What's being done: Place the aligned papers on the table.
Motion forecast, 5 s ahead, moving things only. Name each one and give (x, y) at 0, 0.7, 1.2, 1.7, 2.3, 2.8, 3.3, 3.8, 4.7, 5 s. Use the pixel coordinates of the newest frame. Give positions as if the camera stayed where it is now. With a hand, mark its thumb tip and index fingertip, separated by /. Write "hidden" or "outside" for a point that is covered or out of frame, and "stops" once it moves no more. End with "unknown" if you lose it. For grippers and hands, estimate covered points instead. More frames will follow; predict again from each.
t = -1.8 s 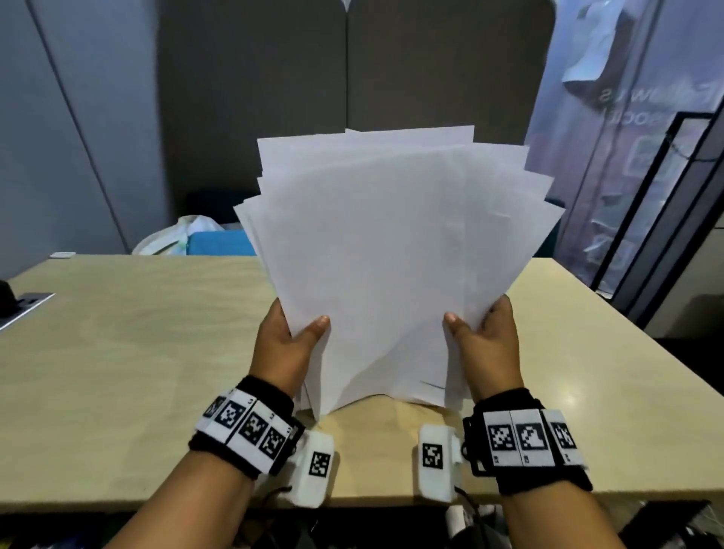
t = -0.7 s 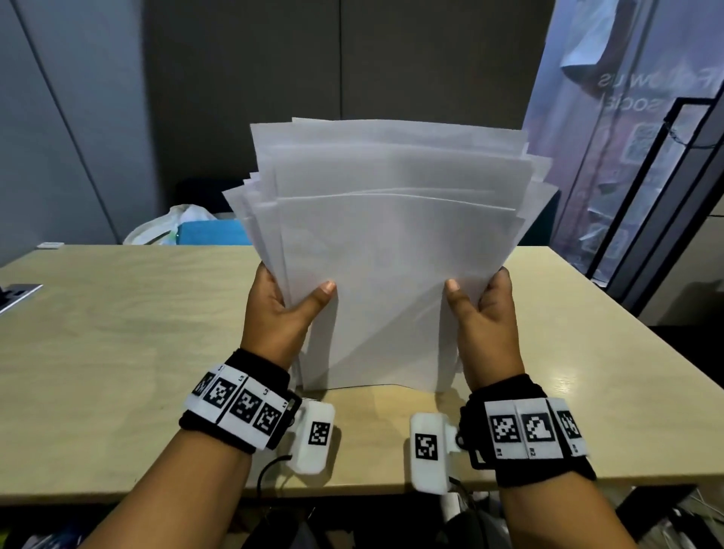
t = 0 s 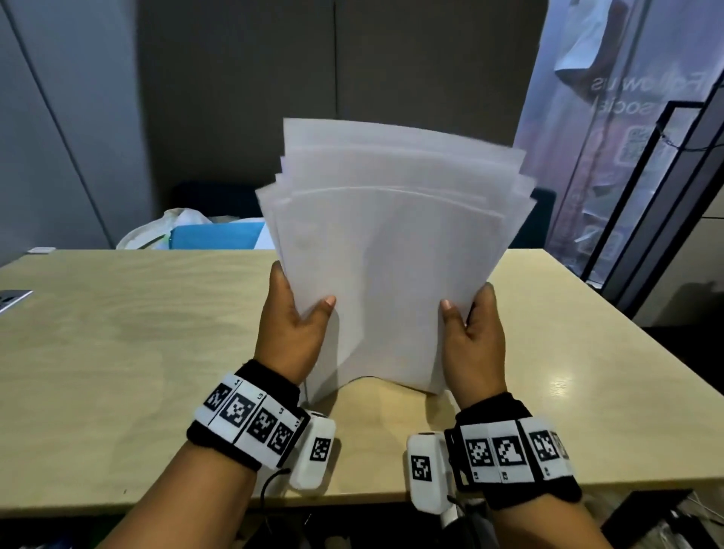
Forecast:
stack of white papers: (387, 256) (379, 263) (380, 271) (380, 272) (382, 275) (381, 275) (376, 288) (374, 296) (376, 301) (376, 264)
left hand: (329, 293)/(299, 247) (323, 286)/(290, 263) (333, 265)/(285, 220) (328, 240)/(236, 168) (320, 204)/(296, 169) (308, 180)/(250, 118) (300, 174)/(293, 161) (300, 177)/(296, 180) (324, 280)/(309, 261) (312, 271)/(301, 251)
right hand: (447, 298)/(452, 288) (448, 280)/(450, 273) (442, 262)/(459, 253) (440, 240)/(527, 174) (424, 231)/(463, 195) (432, 213)/(515, 120) (431, 221)/(453, 172) (423, 219)/(461, 170) (432, 291)/(444, 277) (438, 287)/(439, 273)

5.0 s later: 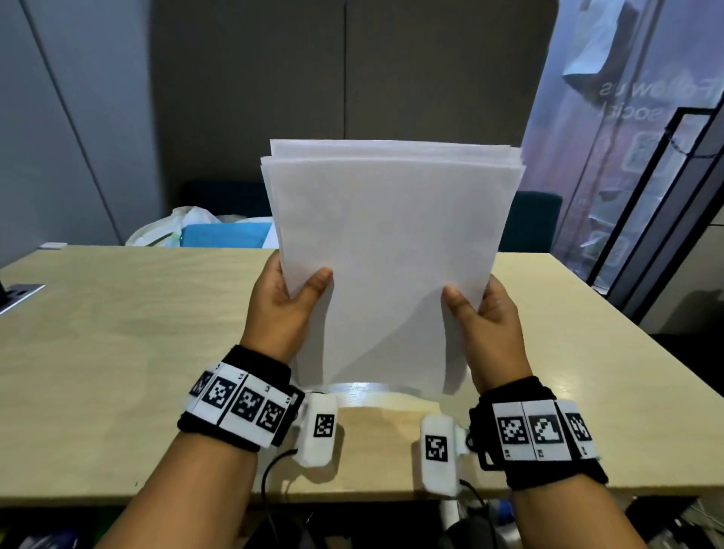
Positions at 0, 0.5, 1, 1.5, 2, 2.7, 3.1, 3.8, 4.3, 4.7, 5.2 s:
stack of white papers: (387, 265) (387, 274) (381, 297) (380, 300) (381, 300) (381, 297) (384, 301) (382, 304) (380, 305) (380, 302) (374, 303)
left hand: (324, 270)/(314, 250) (313, 270)/(312, 258) (316, 260)/(303, 247) (304, 208)/(303, 187) (307, 241)/(276, 208) (315, 289)/(313, 287) (317, 305)/(313, 296) (315, 233)/(311, 191) (319, 288)/(311, 267) (311, 288)/(309, 268) (308, 308)/(307, 286)
right hand: (448, 289)/(449, 275) (445, 298)/(446, 285) (452, 275)/(468, 256) (452, 229)/(465, 196) (454, 252)/(509, 210) (446, 304)/(442, 292) (445, 314)/(444, 302) (450, 246)/(461, 198) (445, 310)/(451, 284) (444, 309)/(442, 300) (427, 333)/(431, 317)

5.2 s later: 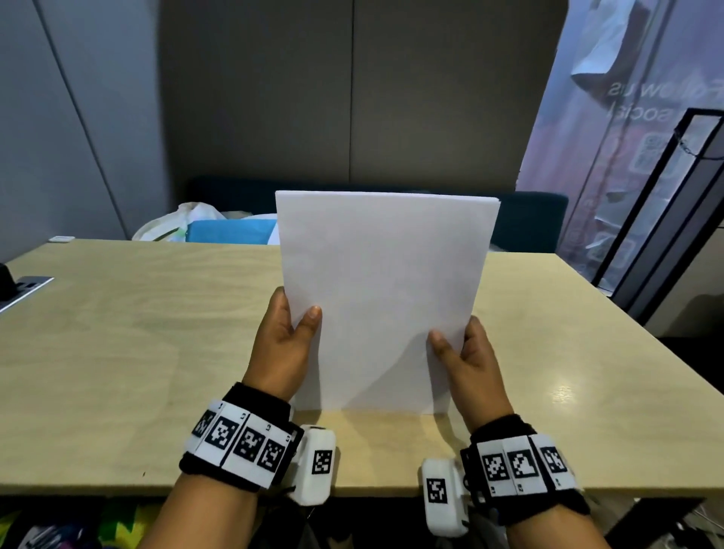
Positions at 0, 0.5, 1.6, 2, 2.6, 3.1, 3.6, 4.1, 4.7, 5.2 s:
stack of white papers: (381, 300) (386, 307) (370, 346) (373, 338) (374, 343) (375, 343) (373, 343) (373, 345) (375, 340) (374, 347)
left hand: (315, 304)/(315, 281) (302, 254)/(296, 228) (271, 322)/(269, 309) (277, 320)/(253, 287) (281, 314)/(271, 272) (286, 313)/(262, 274) (275, 320)/(258, 283) (272, 311)/(270, 292) (278, 309)/(271, 271) (273, 305)/(264, 276)
right hand: (433, 331)/(438, 315) (453, 269)/(457, 263) (460, 334)/(474, 312) (467, 328)/(488, 299) (464, 323)/(471, 286) (468, 323)/(472, 286) (468, 332)/(485, 307) (467, 332)/(479, 314) (468, 326)/(481, 284) (471, 327)/(482, 287)

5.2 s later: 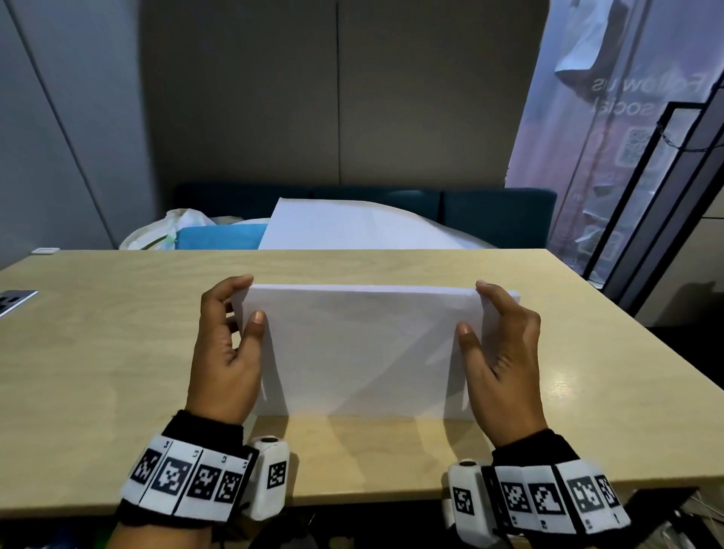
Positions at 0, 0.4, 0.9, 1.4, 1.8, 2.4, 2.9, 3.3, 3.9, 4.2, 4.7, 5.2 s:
stack of white papers: (369, 351) (370, 352) (365, 353) (371, 351) (373, 350) (374, 349) (372, 346) (371, 351) (365, 338) (324, 295) (256, 303) (184, 328)
left hand: (264, 312)/(253, 283) (267, 313)/(253, 286) (263, 318)/(236, 283) (266, 340)/(264, 330) (262, 330)/(265, 327) (270, 336)/(271, 322) (262, 332)/(264, 320) (266, 339)/(264, 329) (269, 336)/(237, 312) (256, 322)/(203, 300) (189, 315)/(196, 322) (123, 312)/(115, 322)
right hand: (465, 326)/(475, 286) (459, 326)/(474, 289) (459, 325)/(476, 288) (465, 347)/(485, 314) (473, 336)/(477, 323) (478, 328)/(485, 307) (482, 328)/(479, 321) (431, 293)/(448, 238) (384, 276)/(375, 273) (400, 252)/(397, 255) (314, 270)/(314, 280) (236, 309)/(247, 312)

